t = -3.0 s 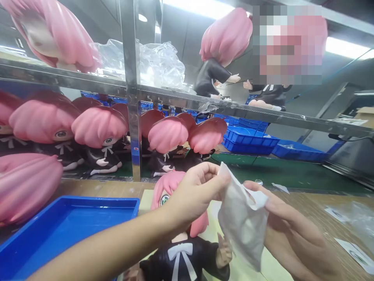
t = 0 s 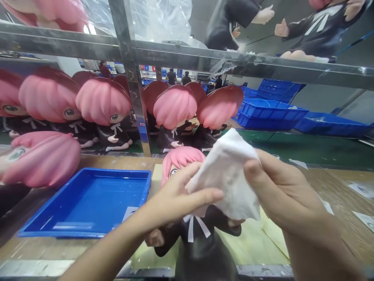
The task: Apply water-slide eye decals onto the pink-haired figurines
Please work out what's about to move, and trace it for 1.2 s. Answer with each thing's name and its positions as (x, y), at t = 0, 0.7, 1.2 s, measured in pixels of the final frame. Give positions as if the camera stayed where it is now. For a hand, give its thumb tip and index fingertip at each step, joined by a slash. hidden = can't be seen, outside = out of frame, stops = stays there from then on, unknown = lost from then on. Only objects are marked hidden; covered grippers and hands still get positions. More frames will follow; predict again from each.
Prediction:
white wiping cloth: (228, 176) (253, 174) (209, 228)
left hand: (223, 191)/(218, 176) (196, 176)/(189, 178) (261, 204)/(252, 177)
right hand: (248, 161)/(227, 157) (279, 147)/(276, 144) unknown

